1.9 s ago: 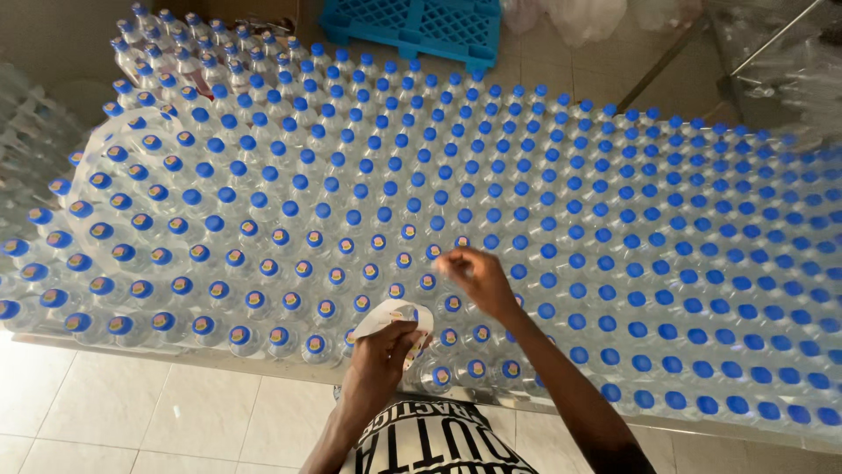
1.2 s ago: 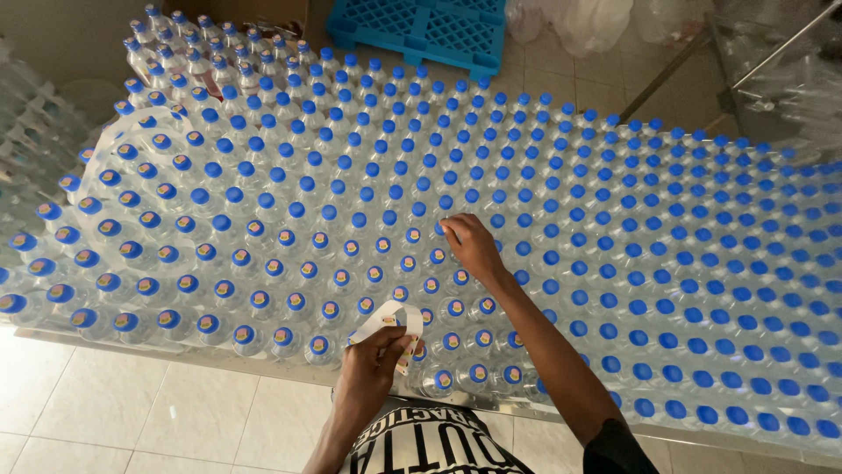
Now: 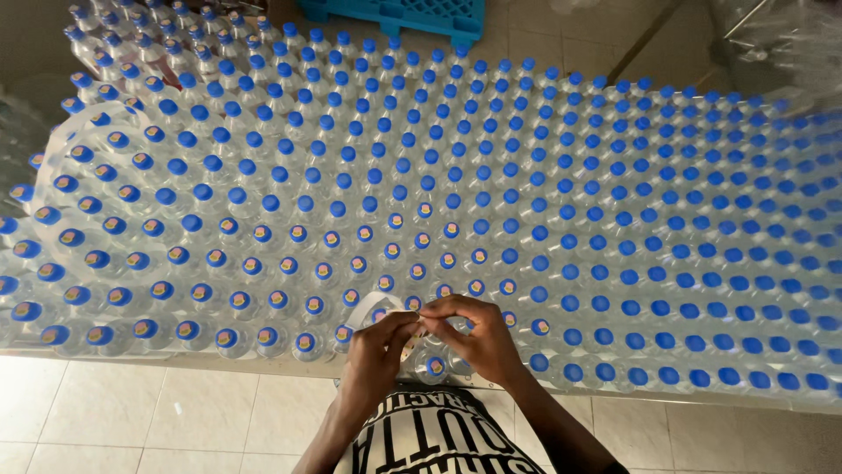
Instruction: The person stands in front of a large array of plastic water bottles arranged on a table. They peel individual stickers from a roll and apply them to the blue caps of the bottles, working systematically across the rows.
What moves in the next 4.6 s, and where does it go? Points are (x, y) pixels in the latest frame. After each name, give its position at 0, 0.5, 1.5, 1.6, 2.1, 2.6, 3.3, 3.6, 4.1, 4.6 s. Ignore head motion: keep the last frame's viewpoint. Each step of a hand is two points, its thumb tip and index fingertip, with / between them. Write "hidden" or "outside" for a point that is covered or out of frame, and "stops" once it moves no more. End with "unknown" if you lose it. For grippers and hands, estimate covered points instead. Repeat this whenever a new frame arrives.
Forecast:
white sticker backing strip: (399, 311) (421, 299) (418, 300) (419, 301) (418, 292) (417, 305) (425, 306) (417, 303) (421, 302) (425, 300)
small yellow-red sticker: (421, 313) (462, 246) (479, 225) stops
small yellow-red sticker: hidden hidden hidden hidden hidden (436, 319) (458, 195) stops
left hand: (415, 326)/(422, 319) (411, 326)/(416, 319) (409, 331)/(415, 324) (411, 331)/(414, 324) (413, 322)/(413, 316) (431, 330)/(438, 322) (417, 334)/(421, 328) (404, 332)/(410, 324) (408, 329)/(414, 320) (419, 328)/(418, 318)
right hand: (426, 323)/(421, 316) (463, 250)/(459, 245) (482, 231)/(476, 219) (487, 241)/(478, 222) (479, 269)/(474, 256) (438, 326)/(438, 316) (460, 194)/(460, 192) (454, 192)/(454, 189) (454, 215)/(449, 197) (452, 216)/(448, 196)

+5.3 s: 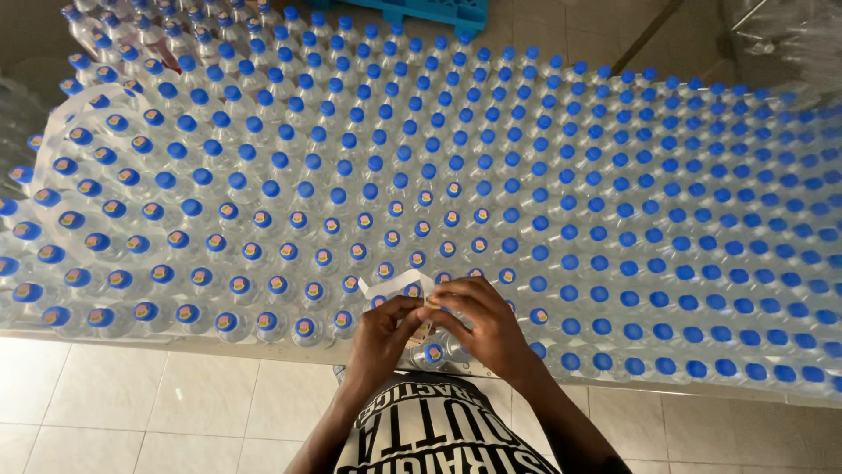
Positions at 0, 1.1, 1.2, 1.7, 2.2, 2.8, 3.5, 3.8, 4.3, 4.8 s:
white sticker backing strip: (421, 284) (437, 289) (437, 288) (439, 289) (436, 277) (432, 291) (456, 294) (454, 291) (455, 284) (456, 282)
small yellow-red sticker: (432, 304) (517, 207) (516, 207) stops
small yellow-red sticker: hidden hidden hidden hidden hidden (453, 311) (517, 239) (510, 242) stops
left hand: (427, 311)/(432, 307) (426, 324)/(431, 318) (427, 324)/(432, 321) (431, 323)/(435, 320) (432, 312)/(431, 308) (448, 326)/(454, 315) (444, 333)/(449, 324) (443, 331)/(446, 325) (449, 318)/(450, 312) (461, 328)/(467, 321)
right hand: (425, 318)/(430, 300) (520, 208)/(519, 205) (519, 209)/(519, 206) (511, 218)/(509, 210) (516, 230)/(513, 224) (456, 320)/(454, 306) (519, 241)/(517, 236) (512, 244)/(510, 238) (524, 258)/(521, 236) (471, 323)/(467, 309)

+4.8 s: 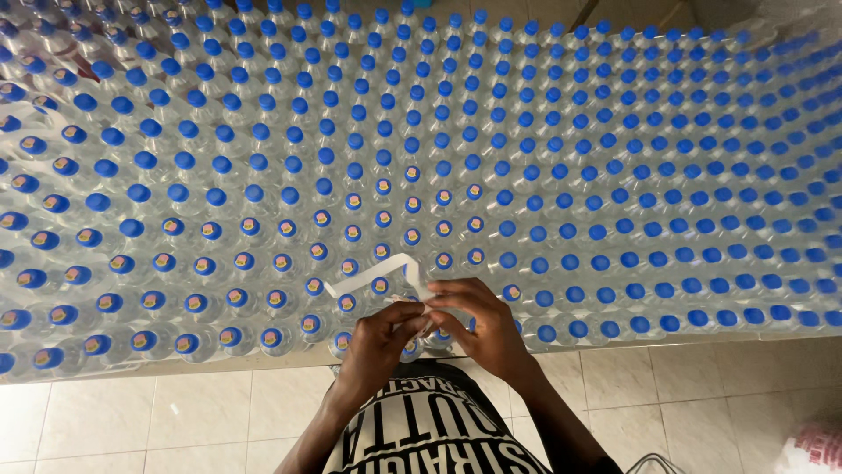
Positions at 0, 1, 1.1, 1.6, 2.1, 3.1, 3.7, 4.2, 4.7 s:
white sticker backing strip: (414, 275) (434, 280) (434, 281) (438, 275) (428, 284) (433, 290) (443, 286) stops
small yellow-red sticker: (428, 307) (510, 258) stops
small yellow-red sticker: hidden hidden hidden hidden hidden (458, 315) (516, 222) (508, 228) (509, 229)
left hand: (425, 321)/(431, 312) (424, 320)/(427, 313) (425, 320)/(425, 312) (433, 314)/(430, 309) (430, 332)/(432, 326) (442, 339)/(444, 333) stops
right hand: (433, 317)/(427, 303) (513, 262)/(511, 256) (512, 264)/(508, 256) (459, 326)/(461, 302) (454, 325)/(452, 312) (466, 319)/(455, 314) (516, 224)/(517, 218) (512, 231)/(511, 224) (508, 247)/(509, 228)

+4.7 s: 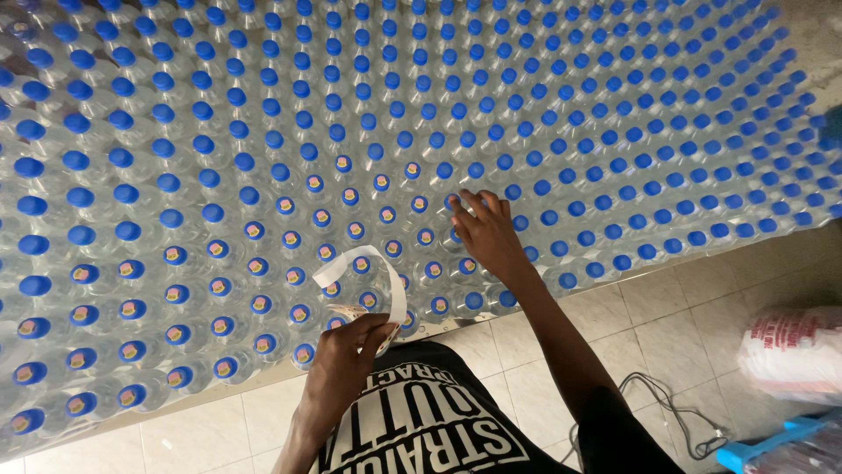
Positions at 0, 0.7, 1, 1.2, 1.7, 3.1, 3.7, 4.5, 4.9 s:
white sticker backing strip: (395, 279) (392, 274) (389, 281) (389, 283) (409, 277) (452, 264) (434, 282) (374, 348) (404, 419)
small yellow-red sticker: hidden hidden (402, 317) (404, 318) (496, 229) (511, 229) stops
small yellow-red sticker: hidden hidden hidden hidden hidden hidden (478, 299) (524, 224) (528, 225)
left hand: (392, 330)/(393, 324) (391, 319)/(393, 315) (396, 325)/(402, 311) (405, 327)/(410, 316) (399, 325)/(403, 318) (455, 297)/(452, 296) (467, 313)/(475, 303) (371, 403)/(386, 401) outside/(424, 462)
right hand: (454, 221)/(452, 201) (396, 330)/(390, 311) (406, 327)/(399, 311) (409, 324)/(401, 311) (497, 232)/(494, 227) (475, 304)/(476, 287) (487, 300)/(478, 296) (526, 230)/(523, 220) (532, 247)/(527, 223)

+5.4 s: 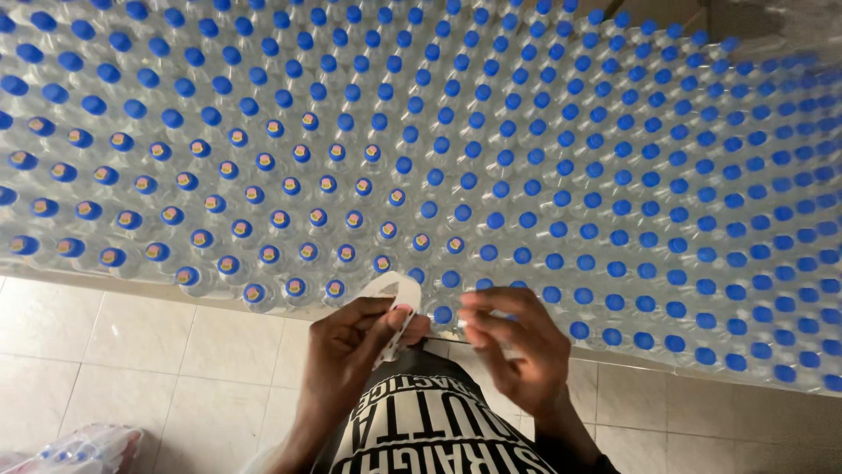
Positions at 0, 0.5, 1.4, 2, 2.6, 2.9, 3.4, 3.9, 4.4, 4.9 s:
white sticker backing strip: (405, 298) (403, 277) (368, 266) (335, 274) (394, 246) (400, 244) (388, 257) (387, 248) (377, 254) (386, 248)
small yellow-red sticker: hidden (416, 290) (441, 209) (426, 205) stops
small yellow-red sticker: hidden hidden hidden hidden hidden (401, 256) (426, 267) (467, 201) (457, 206) (459, 207)
left hand: (403, 315)/(410, 309) (408, 310)/(420, 304) (356, 278)/(364, 276) (316, 289)/(342, 300) (389, 257)/(395, 257) (413, 285)/(427, 271) (417, 302)/(433, 290) (380, 268)/(398, 267) (372, 276)/(388, 276) (381, 272)/(394, 265)
right hand: (467, 327)/(467, 318) (425, 308)/(423, 285) (446, 214)/(444, 210) (428, 214)/(426, 205) (408, 286)/(412, 264) (424, 280)/(422, 264) (447, 290)/(438, 282) (469, 210)/(468, 204) (463, 215)/(461, 206) (472, 236)/(469, 217)

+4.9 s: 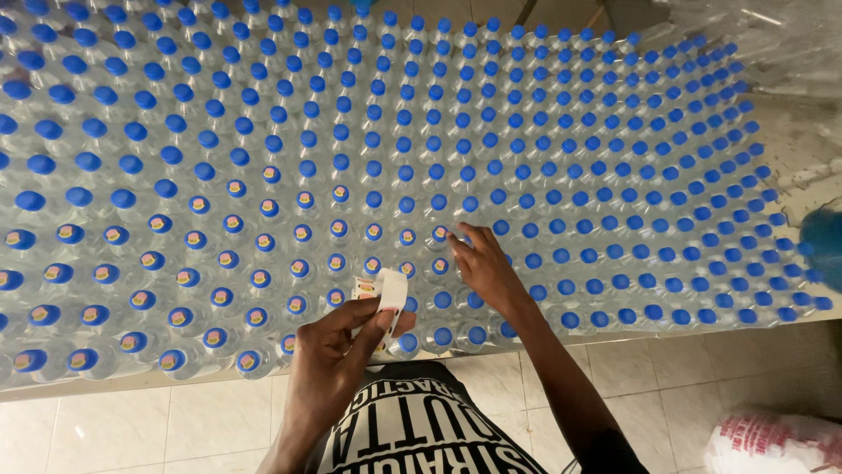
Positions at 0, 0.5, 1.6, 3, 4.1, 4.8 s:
white sticker backing strip: (391, 291) (419, 283) (416, 293) (431, 277) (403, 292) (404, 295)
small yellow-red sticker: hidden (429, 309) (485, 232) (473, 233) stops
small yellow-red sticker: hidden hidden hidden (440, 306) (482, 267) (476, 263)
left hand: (392, 316)/(401, 305) (428, 318)/(426, 315) (412, 318)/(418, 314) (434, 311)/(435, 304) (403, 303)/(419, 316) (403, 308)/(421, 317)
right hand: (455, 254)/(448, 236) (435, 321)/(440, 304) (489, 236)/(486, 230) (438, 317)/(446, 298) (487, 268)/(481, 266) (478, 264)/(475, 262)

